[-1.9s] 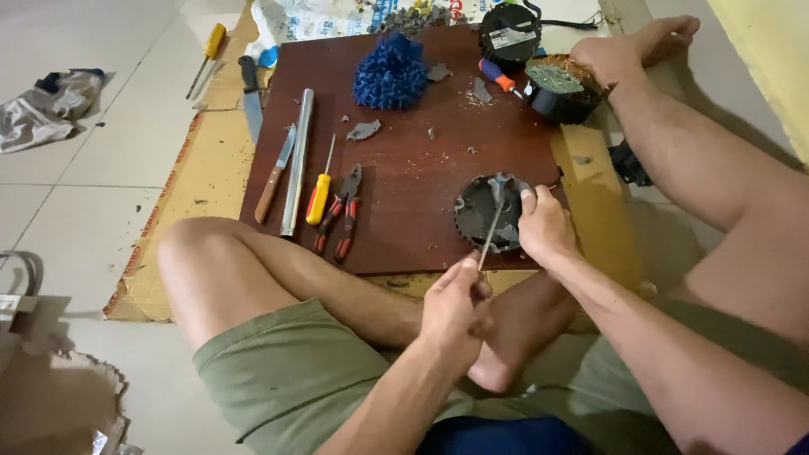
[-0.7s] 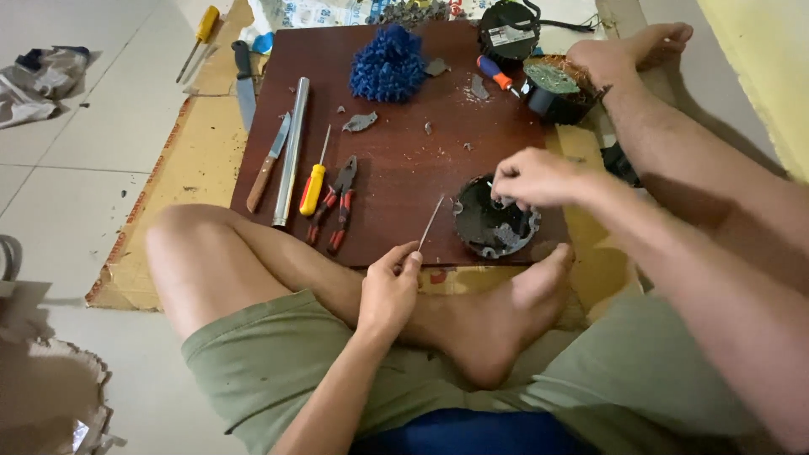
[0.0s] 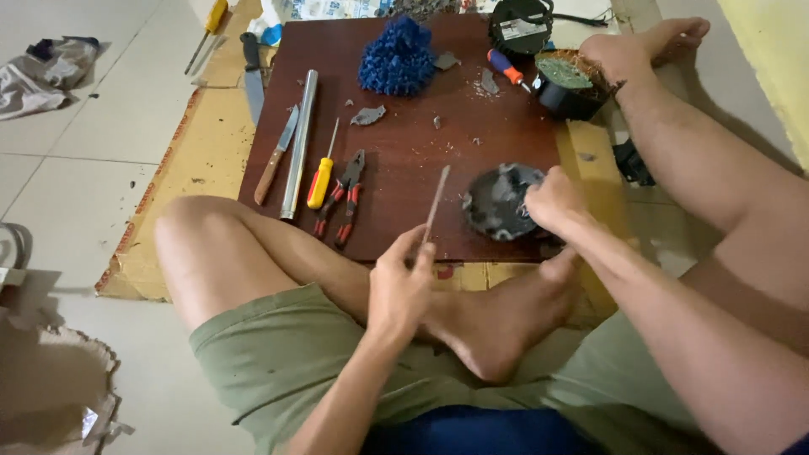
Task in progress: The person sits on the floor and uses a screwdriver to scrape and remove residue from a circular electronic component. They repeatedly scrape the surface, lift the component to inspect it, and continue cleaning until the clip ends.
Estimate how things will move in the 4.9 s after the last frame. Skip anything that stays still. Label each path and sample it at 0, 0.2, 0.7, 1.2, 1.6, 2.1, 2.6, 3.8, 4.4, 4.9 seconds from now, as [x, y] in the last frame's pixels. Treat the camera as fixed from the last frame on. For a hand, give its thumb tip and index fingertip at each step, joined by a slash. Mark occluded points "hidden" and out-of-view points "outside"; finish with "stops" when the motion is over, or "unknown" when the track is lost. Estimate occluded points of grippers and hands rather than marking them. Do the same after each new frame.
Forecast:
round black motor housing: [501, 202] [503, 202] [490, 215] [493, 218] [493, 226] [482, 233] [484, 235] [510, 195] [499, 202] [501, 216]
long screwdriver with dark blue handle: [426, 233] [473, 242] [471, 231] [445, 234] [442, 245] [418, 230] [414, 232] [483, 238] [480, 243] [487, 239]
large gray residue flake: hidden hidden hidden [483, 204] [490, 222] [501, 168] [511, 116] [508, 122] stops
left hand: [428, 249]/[430, 230] [469, 264]/[475, 248] [467, 262]/[471, 252] [432, 256]/[439, 241] [434, 262]/[439, 243] [406, 241]/[413, 230] [409, 245]/[413, 230] [479, 261]/[481, 253] [468, 266]/[479, 268] [472, 272]/[479, 266]
right hand: [534, 192]/[544, 190] [522, 190]/[524, 175] [518, 205]/[518, 203] [520, 205]/[511, 195] [516, 204]/[507, 194] [495, 221]/[489, 222] [479, 197]/[489, 206] [549, 177]/[553, 181] [523, 163]/[522, 176] [536, 180]/[534, 193]

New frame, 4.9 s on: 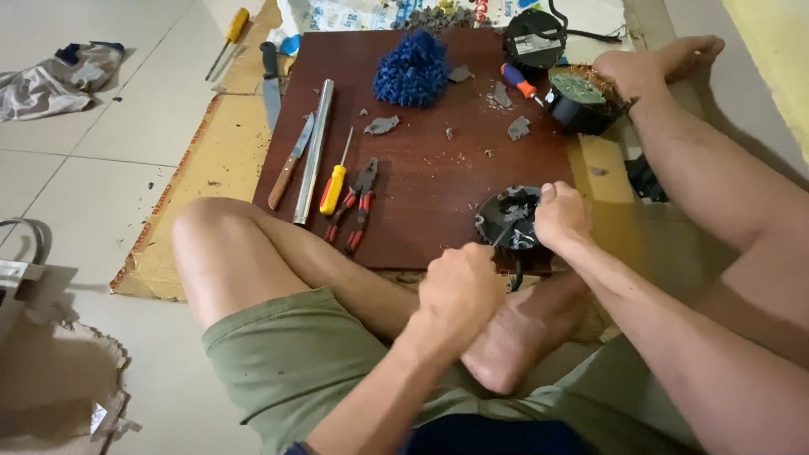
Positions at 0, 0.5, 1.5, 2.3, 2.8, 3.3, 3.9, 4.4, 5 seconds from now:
round black motor housing: [511, 220] [517, 217] [518, 211] [519, 206] [521, 208] [510, 221] [502, 224] stops
long screwdriver with dark blue handle: [497, 241] [507, 239] [503, 236] [503, 230] [483, 228] [472, 239] [429, 223] [417, 222] [417, 220]
left hand: [481, 274]/[488, 269] [498, 271]/[500, 259] [494, 276]/[495, 250] [490, 277]/[494, 243] [469, 257]/[479, 235] [458, 267]/[467, 250] [430, 247]/[425, 225] [412, 236]/[411, 222] [411, 236]/[410, 223]
right hand: [548, 186]/[544, 198] [556, 183]/[553, 194] [549, 172]/[547, 185] [547, 167]/[548, 179] [542, 170]/[543, 182] [528, 184]/[527, 196] [520, 187]/[529, 176] [491, 228]/[483, 233] [505, 236]/[507, 234]

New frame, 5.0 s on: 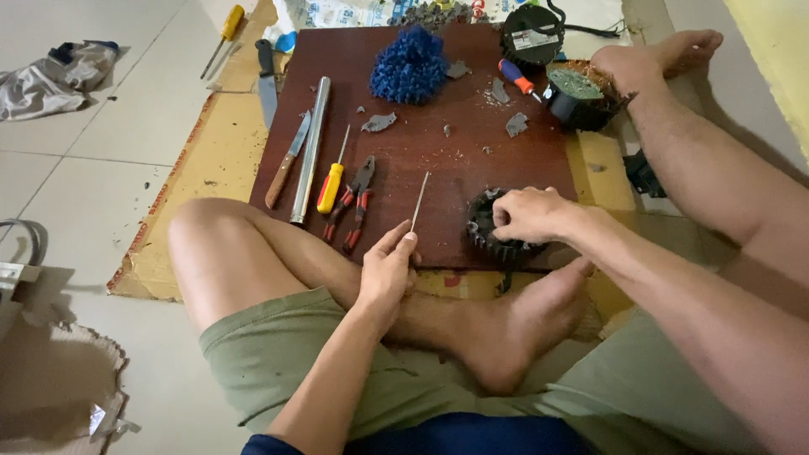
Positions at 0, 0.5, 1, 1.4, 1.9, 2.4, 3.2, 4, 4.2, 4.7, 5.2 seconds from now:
round black motor housing: [498, 230] [498, 230] [493, 235] [502, 237] [503, 234] [508, 236] [507, 236] [508, 212] [494, 231] stops
long screwdriver with dark blue handle: [415, 221] [419, 223] [461, 234] [498, 244] [473, 248] [472, 243] [469, 261] [438, 252] [394, 211] [417, 219] [416, 223]
small gray residue flake: hidden [506, 183] [484, 96] stops
left hand: [409, 238]/[408, 224] [418, 243]/[416, 226] [446, 274]/[447, 280] [478, 269]/[492, 267] [460, 288]/[459, 284] [448, 271]/[462, 255] [449, 289]/[463, 276] [428, 275]/[432, 256] [395, 243]/[393, 222] [416, 249]/[407, 239] [415, 260]/[407, 252]
right hand: [503, 236]/[505, 233] [501, 179]/[516, 177] [511, 205]/[508, 207] [521, 218]/[520, 216] [531, 207]/[532, 211] [527, 209]/[525, 209] [528, 205]/[528, 205] [515, 187]/[517, 186] [504, 179]/[517, 171] [472, 216]/[489, 226] [486, 242]/[494, 245]

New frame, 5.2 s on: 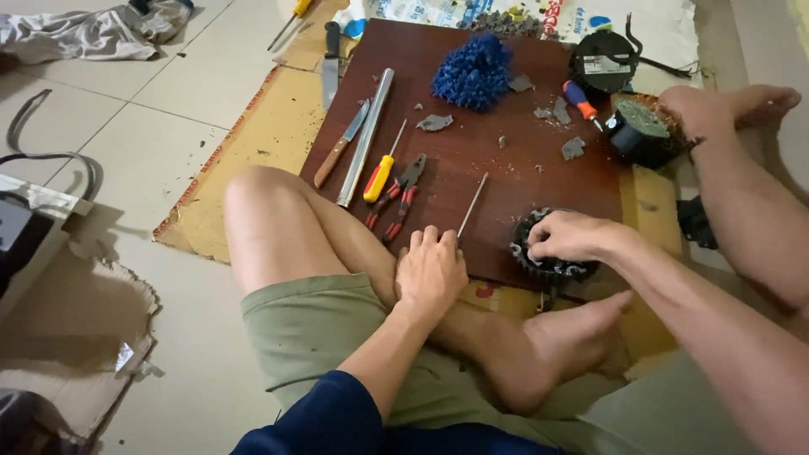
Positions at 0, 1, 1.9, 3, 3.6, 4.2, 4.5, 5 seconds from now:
round black motor housing: [549, 249] [549, 249] [549, 249] [549, 249] [569, 230] [585, 218] [570, 229] [588, 225]
long screwdriver with dark blue handle: [465, 221] [468, 223] [468, 223] [468, 215] [473, 217] [496, 254] [501, 255] [508, 257]
thin black disc with holes: hidden [551, 227] [548, 223] [783, 157] [671, 197] stops
left hand: [457, 257]/[449, 248] [528, 244]/[512, 254] [530, 226]/[521, 229] [453, 257]/[441, 234] [463, 231]/[460, 225] [475, 265]/[480, 264] [475, 243]/[477, 256] [484, 256]/[494, 257]
right hand: [529, 253]/[535, 258] [580, 208]/[583, 222] [555, 191]/[549, 197] [741, 159]/[727, 164] [548, 238]/[583, 227] [595, 203]/[572, 183] [551, 203]/[545, 190] [561, 185]/[561, 185]

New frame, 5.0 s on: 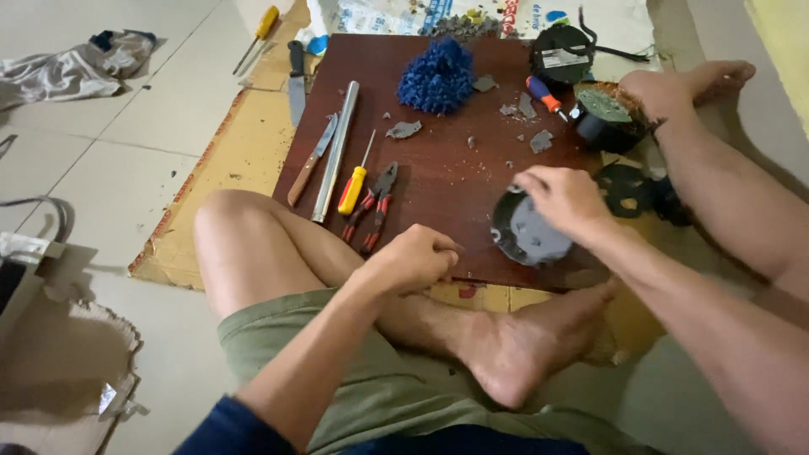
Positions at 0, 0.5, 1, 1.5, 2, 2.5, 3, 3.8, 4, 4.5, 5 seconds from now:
round black motor housing: [530, 226] [547, 240] [550, 247] [543, 229] [556, 236] [560, 239] [566, 244] [527, 264] [522, 259] [539, 248] [554, 249]
long screwdriver with dark blue handle: [471, 261] [478, 262] [492, 262] [507, 262] [503, 263] [500, 263] [497, 264] [485, 286] [482, 292] [497, 272] [499, 271]
left hand: [448, 264]/[459, 262] [455, 272]/[465, 265] [482, 267]/[478, 268] [485, 292]/[501, 276] [500, 281]/[504, 294] [480, 285]/[480, 294] [472, 272]/[482, 275] [460, 288]/[468, 289] [460, 297]/[476, 299] [480, 292]/[490, 295] [474, 284]/[483, 286]
right hand: [518, 182]/[519, 182] [538, 196]/[539, 203] [512, 195]/[513, 203] [540, 182]/[543, 196] [546, 199]/[545, 211] [545, 199]/[552, 209] [550, 201]/[553, 208] [527, 210]/[532, 212] [535, 201]/[539, 205] [553, 203]/[557, 215] [546, 201]/[553, 219]

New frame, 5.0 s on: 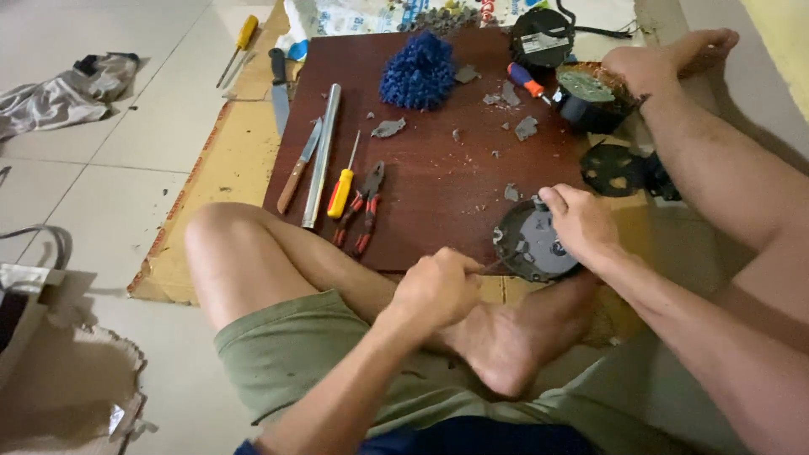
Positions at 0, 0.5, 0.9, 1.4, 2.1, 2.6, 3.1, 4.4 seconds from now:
left hand: [469, 278]/[479, 280] [493, 297]/[495, 286] [503, 291]/[498, 290] [477, 302]/[477, 301] [487, 292]/[483, 300] [485, 312]/[484, 281] [480, 288]/[490, 266] [482, 284]/[498, 269]
right hand: [538, 192]/[548, 209] [554, 195]/[558, 210] [549, 194]/[552, 204] [554, 197]/[556, 210] [553, 197]/[554, 216] [551, 193]/[554, 218] [544, 188]/[547, 202] [540, 196]/[543, 210]

